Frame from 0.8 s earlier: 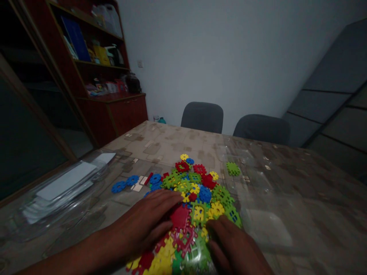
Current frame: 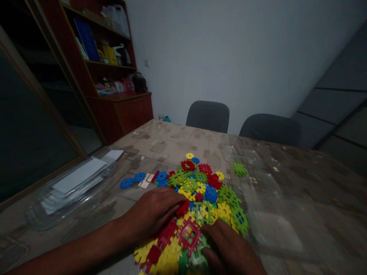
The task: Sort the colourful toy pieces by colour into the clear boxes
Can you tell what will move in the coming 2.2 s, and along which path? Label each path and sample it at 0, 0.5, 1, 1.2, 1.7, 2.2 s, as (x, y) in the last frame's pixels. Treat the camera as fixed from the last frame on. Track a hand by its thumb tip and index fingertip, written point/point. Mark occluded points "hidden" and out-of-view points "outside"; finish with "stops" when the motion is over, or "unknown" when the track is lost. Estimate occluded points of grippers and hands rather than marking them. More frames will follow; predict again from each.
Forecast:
stack of red square toy pieces: hidden hidden hidden hidden (177, 210) (183, 235)
left hand: (181, 208)/(189, 204) (178, 199)/(184, 197) (182, 229)/(194, 217) (181, 257)/(198, 220) (181, 226)/(191, 194) (191, 267)/(203, 213)
right hand: (211, 249)/(201, 234) (193, 254)/(192, 223) (193, 261)/(190, 224) (195, 259)/(189, 223) (197, 237)/(195, 237) (208, 229)/(207, 237)

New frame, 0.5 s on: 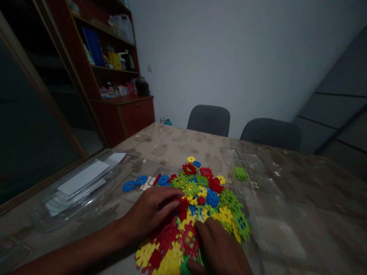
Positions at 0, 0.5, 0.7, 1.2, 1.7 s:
stack of red square toy pieces: hidden hidden hidden (179, 213) (185, 238)
left hand: (181, 203)/(186, 200) (185, 233)/(196, 220) (183, 261)/(200, 224) (183, 230)/(193, 198) (194, 272)/(206, 217)
right hand: (194, 259)/(194, 228) (194, 266)/(192, 228) (197, 265)/(190, 228) (199, 241)/(197, 242) (210, 234)/(209, 241)

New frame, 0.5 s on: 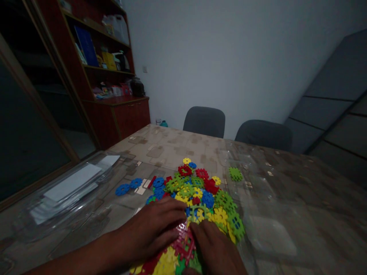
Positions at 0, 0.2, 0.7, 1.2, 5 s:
stack of red square toy pieces: hidden hidden (174, 216) (180, 242) hidden
left hand: (179, 237)/(191, 223) (177, 265)/(195, 227) (177, 233)/(188, 200) outside/(200, 219) (138, 246)/(155, 222)
right hand: (189, 270)/(187, 231) (192, 269)/(186, 230) (194, 244)/(192, 245) (205, 236)/(204, 244) unknown

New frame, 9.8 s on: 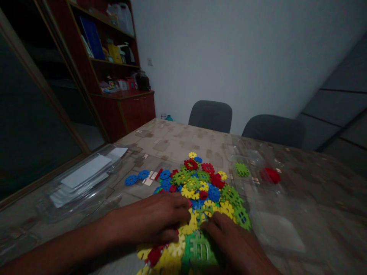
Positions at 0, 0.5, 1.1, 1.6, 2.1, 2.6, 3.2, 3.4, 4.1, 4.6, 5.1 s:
bunch of yellow toy gears: hidden hidden hidden hidden (202, 242) (195, 234) (194, 229) (201, 224) (208, 221) (198, 227) (197, 227)
green window toy piece: (199, 249) (212, 225) (210, 231) (212, 215) stops
left hand: (181, 239)/(183, 234) (187, 215)/(193, 215) (179, 215)/(193, 205) unknown

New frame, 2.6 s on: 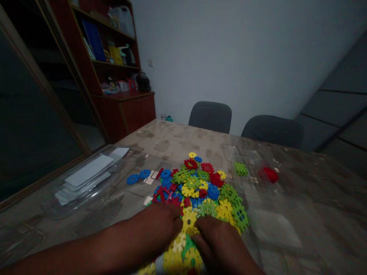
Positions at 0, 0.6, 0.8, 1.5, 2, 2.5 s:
bunch of yellow toy gears: (194, 231) (193, 226) (200, 221) (207, 218) (197, 223) (196, 224)
left hand: (171, 228)/(175, 235) (174, 239)/(186, 245) (173, 238)/(178, 247) (173, 274)/(185, 269) (183, 229)/(184, 224) (189, 236)/(186, 224)
right hand: (199, 237)/(197, 237) (196, 232)/(193, 228) (199, 229)/(197, 225) (209, 223)/(207, 226) (202, 229)/(202, 236) (203, 227)/(200, 229)

